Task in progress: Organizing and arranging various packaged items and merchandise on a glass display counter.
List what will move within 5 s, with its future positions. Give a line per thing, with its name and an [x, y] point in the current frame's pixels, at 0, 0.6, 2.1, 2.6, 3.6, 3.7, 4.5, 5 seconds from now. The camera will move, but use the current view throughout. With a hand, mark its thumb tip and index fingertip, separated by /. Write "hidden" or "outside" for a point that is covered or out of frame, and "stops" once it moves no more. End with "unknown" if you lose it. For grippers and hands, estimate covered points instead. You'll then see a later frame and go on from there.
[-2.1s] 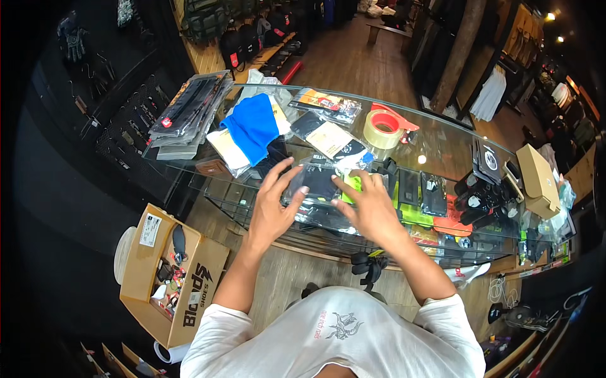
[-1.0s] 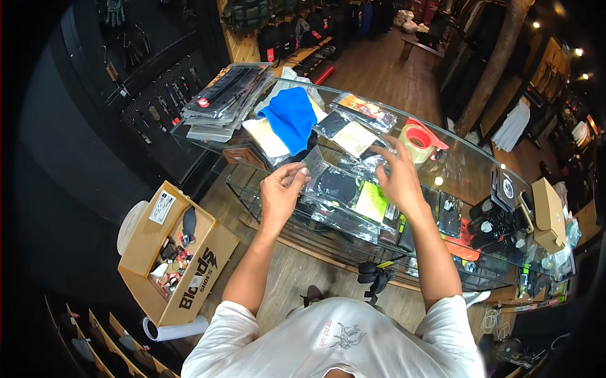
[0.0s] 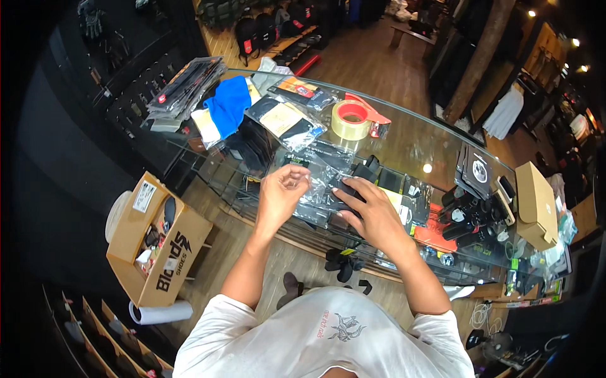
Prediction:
bagged black socks with neon green label: [362, 198] [356, 195] [358, 203] [364, 217] [368, 201] [368, 201] [351, 172] [347, 167]
red tape dispenser with tape roll: [356, 117] [356, 117] [356, 117] [356, 117] [356, 117] [356, 117] [361, 121] [418, 128]
left hand: [307, 180]/[306, 175] [286, 193]/[276, 183] [348, 163]/[355, 156] [356, 176]/[366, 170] [385, 215]/[384, 180] [380, 222]/[381, 184] [337, 199]/[361, 184] [332, 188]/[355, 174]
right hand: [343, 215]/[339, 192] [344, 217]/[340, 194] [391, 174]/[385, 165] [399, 176]/[393, 171] [398, 182]/[400, 178] [398, 183]/[401, 182] [383, 120]/[364, 114] [411, 140]/[422, 126]

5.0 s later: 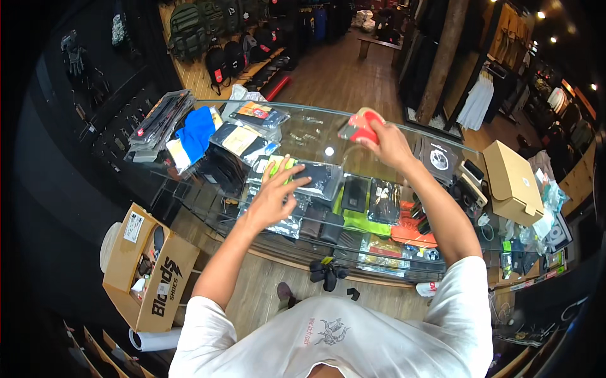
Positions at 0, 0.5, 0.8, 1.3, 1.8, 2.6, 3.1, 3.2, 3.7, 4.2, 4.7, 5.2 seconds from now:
bagged black socks with neon green label: [301, 176] [297, 173] [297, 173] [297, 173] [297, 173] [297, 173] [297, 173] [297, 173] [297, 173] [297, 173] [288, 178] [277, 181]
red tape dispenser with tape roll: [364, 129] [299, 234] [257, 278] [214, 319] [229, 321] [301, 241] [348, 127] [348, 128] [356, 137] stops
strip of clear tape: hidden hidden hidden hidden [178, 307] [290, 299] [326, 205] [331, 195] [330, 168] [377, 166] [332, 159] [297, 175]
left hand: [289, 196]/[308, 181] [255, 230]/[264, 210] [230, 284]/[230, 270] [180, 311]/[181, 306] [155, 297]/[157, 295] [287, 326]/[293, 320] [314, 193]/[316, 193] [321, 189]/[323, 188] [323, 152]/[329, 155] [349, 189]/[330, 167] [313, 187]/[309, 187] [299, 199]/[286, 187]
right hand: [360, 142]/[371, 126] [299, 260]/[312, 234] [265, 294]/[264, 270] [220, 327]/[219, 310] [230, 325]/[238, 311] [304, 237]/[310, 237] [339, 134]/[351, 121] [339, 138]/[349, 125] [345, 162]/[333, 154] [383, 164]/[382, 165] [347, 169]/[346, 171] [309, 185]/[309, 186]

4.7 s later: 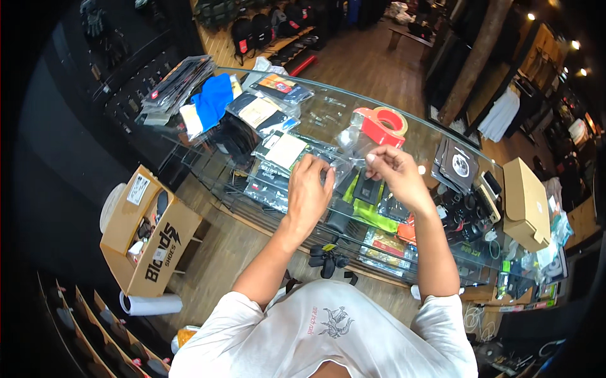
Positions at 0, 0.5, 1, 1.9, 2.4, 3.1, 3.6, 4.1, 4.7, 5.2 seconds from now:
bagged black socks with neon green label: [305, 158] [294, 159] [291, 160] [291, 159] [290, 158] [298, 195] [338, 168] [337, 171] [332, 178] [358, 170]
strip of clear tape: [355, 145] [315, 156] [312, 167] [320, 169] hidden hidden hidden hidden hidden hidden
left hand: [331, 170]/[326, 170] [314, 182]/[302, 167] [308, 184]/[298, 165] [306, 189]/[307, 164] [298, 188]/[302, 162] [257, 190]/[265, 175] [316, 162]/[322, 139] [330, 174]/[338, 149] [313, 185]/[328, 159] [291, 139]/[294, 115]
right hand: [369, 158]/[367, 160] [326, 168]/[325, 169] [323, 171]/[326, 172] [334, 173]/[344, 147] [314, 203]/[317, 170] [341, 216]/[337, 198] [367, 171]/[388, 146] [342, 174]/[346, 153] [344, 194]/[353, 175] [365, 194]/[388, 182]

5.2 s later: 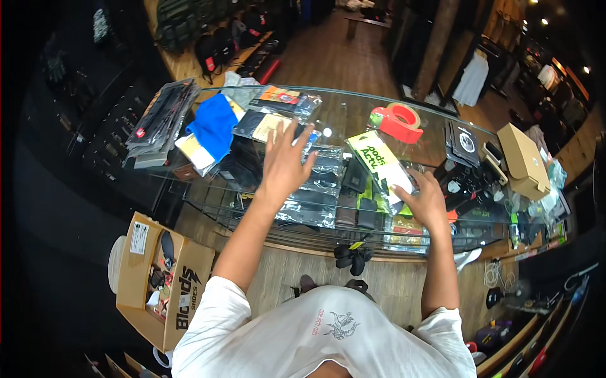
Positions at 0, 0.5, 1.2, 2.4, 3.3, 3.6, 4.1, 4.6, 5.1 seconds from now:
bagged black socks with neon green label: [382, 168] [366, 171] [345, 155] [275, 133] stops
bagged black socks with tan label: [268, 128] [278, 144] [238, 151] [322, 180] [349, 189] [348, 194] [343, 188] [332, 190] [327, 195]
left hand: [313, 153]/[311, 127] [269, 183]/[276, 166] [240, 162]/[228, 143] [313, 160]/[319, 160] [346, 193]/[341, 165] [335, 190]/[337, 170] [337, 176]/[333, 179] [330, 175]/[316, 168] [315, 178]/[315, 170]
right hand: [396, 190]/[411, 172] [373, 205]/[383, 165] [346, 174]/[363, 139] [332, 185]/[332, 165] [367, 177]/[375, 146] [364, 180]/[365, 158] [353, 191]/[354, 181] [345, 194]/[346, 188] [340, 208]/[353, 186]

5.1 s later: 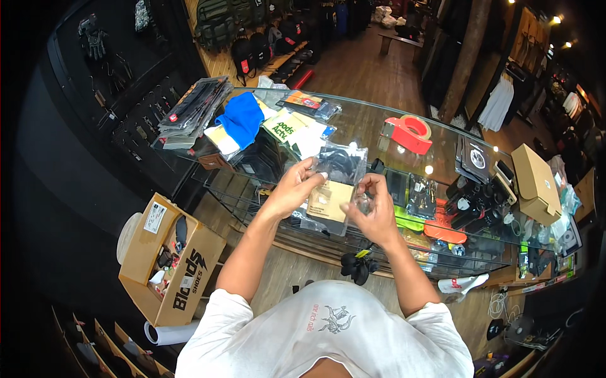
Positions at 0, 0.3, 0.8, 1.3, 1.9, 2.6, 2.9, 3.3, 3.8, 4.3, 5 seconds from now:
bagged black socks with tan label: [334, 189] [328, 190] [327, 176] [334, 182] [291, 144] [316, 170] [309, 170] [322, 180] [402, 195] [435, 208] [475, 233]
crumpled scrap of clear tape: [364, 202] [361, 181] [349, 167] [335, 171] [422, 177] [391, 173] [386, 181] [402, 205] [459, 259] [496, 251] [542, 246]
left hand: [326, 173]/[328, 167] [327, 171]/[332, 167] [316, 170]/[326, 156] [329, 149]/[339, 155] [258, 133]/[274, 129] [287, 141]/[305, 138] [280, 143]/[298, 142] [296, 145]/[311, 146] [391, 160]/[400, 168] [431, 172]/[439, 182] [479, 200]/[480, 207]
right hand: [345, 203]/[360, 185] [356, 192]/[366, 172] [355, 174]/[355, 161] [337, 179]/[342, 162] [428, 172]/[426, 161] [398, 164]/[378, 166] [388, 177]/[375, 176] [405, 206]/[392, 200] [464, 261]/[461, 255] [501, 256]/[502, 254] [544, 247]/[545, 247]

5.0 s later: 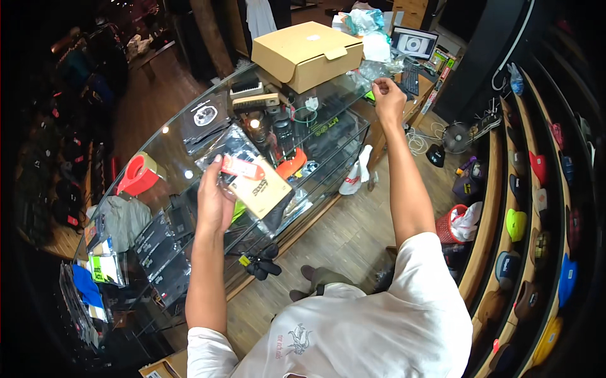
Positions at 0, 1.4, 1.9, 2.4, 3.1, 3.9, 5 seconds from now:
bagged black socks with tan label: [252, 181] [311, 157] [244, 222] [244, 243] [262, 254] [261, 243] [314, 181]
left hand: [218, 158]/[229, 158] [297, 135]/[294, 134] [246, 203]/[221, 195] [241, 224]/[213, 216] [247, 235]/[233, 231] [251, 221]/[237, 218] [318, 176]/[289, 150]
right hand: [375, 84]/[377, 82] [332, 140]/[326, 132] [267, 206]/[261, 200] [262, 223]/[256, 216] [277, 230]/[269, 230] [288, 221]/[278, 220] [337, 156]/[333, 157]

